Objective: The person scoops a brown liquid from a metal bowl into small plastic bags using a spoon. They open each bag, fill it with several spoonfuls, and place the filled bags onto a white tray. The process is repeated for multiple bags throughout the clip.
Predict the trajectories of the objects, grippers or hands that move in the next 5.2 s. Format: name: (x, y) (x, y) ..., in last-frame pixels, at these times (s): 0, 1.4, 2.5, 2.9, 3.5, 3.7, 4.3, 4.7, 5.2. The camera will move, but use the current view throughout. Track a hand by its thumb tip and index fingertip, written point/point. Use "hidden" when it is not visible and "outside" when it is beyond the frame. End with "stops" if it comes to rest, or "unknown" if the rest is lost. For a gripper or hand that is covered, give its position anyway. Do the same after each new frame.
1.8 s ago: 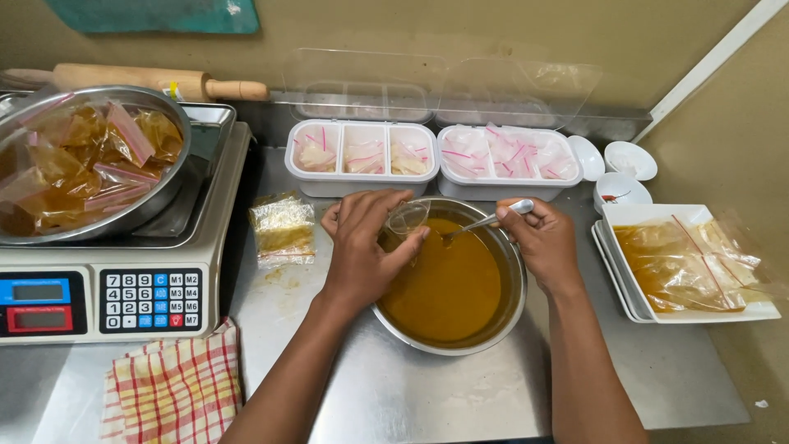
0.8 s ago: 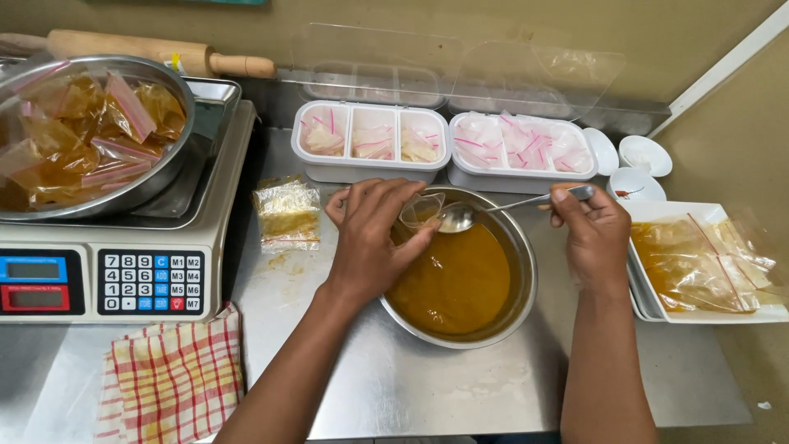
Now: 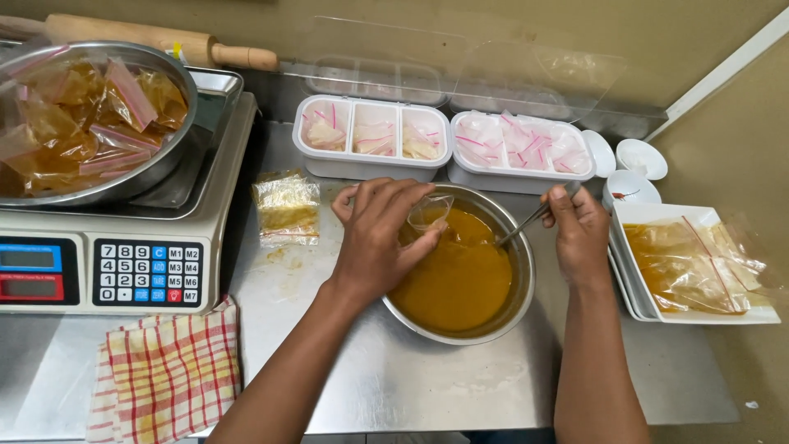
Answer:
metal spoon: (523, 226) (511, 235) (502, 232) (502, 221) (506, 213) (507, 213) (494, 236) (520, 204) (504, 214)
small clear plastic zip bag: (428, 216) (437, 225) (439, 229) (441, 229) (441, 228) (441, 227) (438, 227) (434, 225) (433, 223)
left hand: (440, 229)/(432, 184) (448, 238)/(445, 194) (452, 243)/(448, 200) (454, 242)/(450, 199) (453, 245)/(446, 201) (453, 244)/(447, 198) (448, 243)/(441, 199) (442, 239)/(435, 197) (442, 237)/(434, 197)
right hand: (557, 185)/(546, 199) (554, 184)/(539, 196) (553, 181)/(538, 190) (557, 180)/(546, 184) (552, 180)/(549, 194) (537, 184)/(543, 191) (514, 202)/(516, 202) (569, 180)/(569, 185) (535, 187)/(535, 189)

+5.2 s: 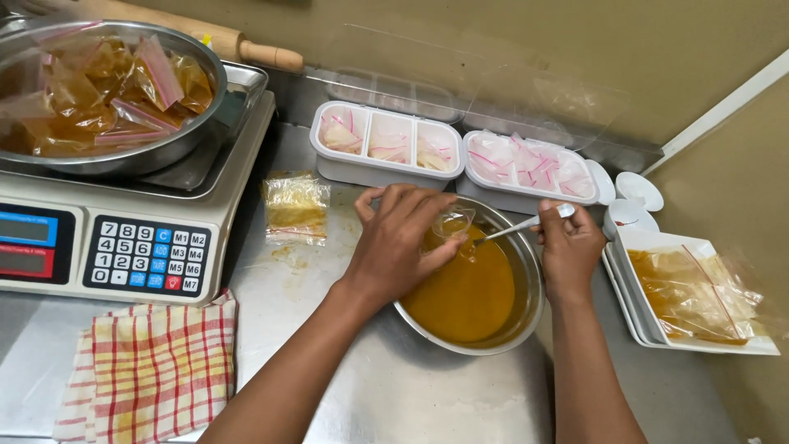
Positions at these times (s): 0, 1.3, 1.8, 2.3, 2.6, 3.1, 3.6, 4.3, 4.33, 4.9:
metal spoon: (514, 228) (515, 229) (526, 218) (517, 224) (513, 228) (527, 216) (515, 222) (515, 218) (515, 217) (499, 221)
right hand: (546, 203)/(545, 206) (543, 204)/(542, 209) (580, 200)/(578, 204) (553, 199)/(554, 207) (544, 203)/(542, 208) (584, 197)/(582, 202) (543, 200)/(542, 204) (565, 197)/(563, 200) (563, 197)/(562, 200) (526, 205)/(528, 206)

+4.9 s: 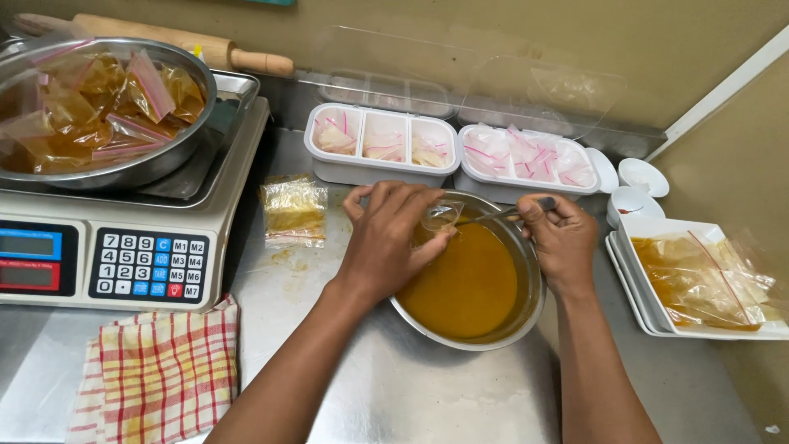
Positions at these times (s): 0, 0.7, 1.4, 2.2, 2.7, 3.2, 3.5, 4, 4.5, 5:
metal spoon: (496, 215) (489, 245) (523, 207) (523, 242) (507, 248) (510, 207) (497, 217) (490, 238) (501, 237) (511, 215)
right hand: (522, 198)/(524, 198) (509, 214)/(508, 212) (586, 184)/(572, 192) (553, 197)/(544, 208) (547, 202)/(536, 211) (564, 192)/(555, 194) (532, 199)/(522, 202) (523, 208)/(512, 215) (557, 196)/(544, 204) (564, 192)/(551, 199)

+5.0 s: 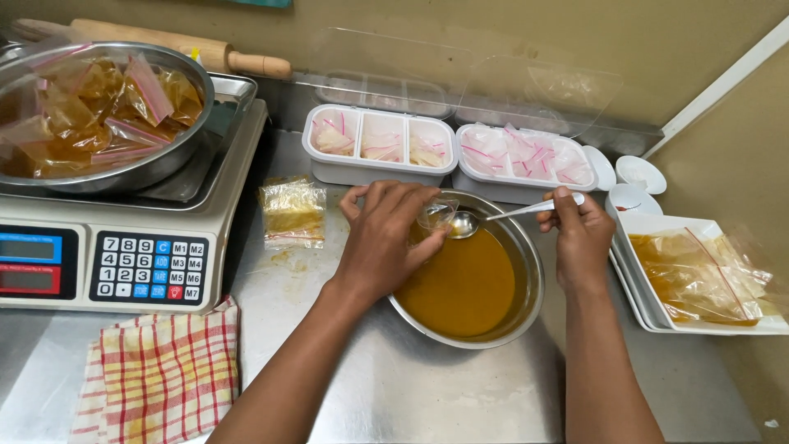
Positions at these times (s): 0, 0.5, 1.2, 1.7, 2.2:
metal spoon: (508, 213) (511, 220) (508, 224) (503, 262) (503, 262)
right hand: (561, 190)/(549, 197) (546, 194)/(535, 201) (539, 196)/(531, 200) (598, 187)/(551, 197) (615, 258)/(613, 269)

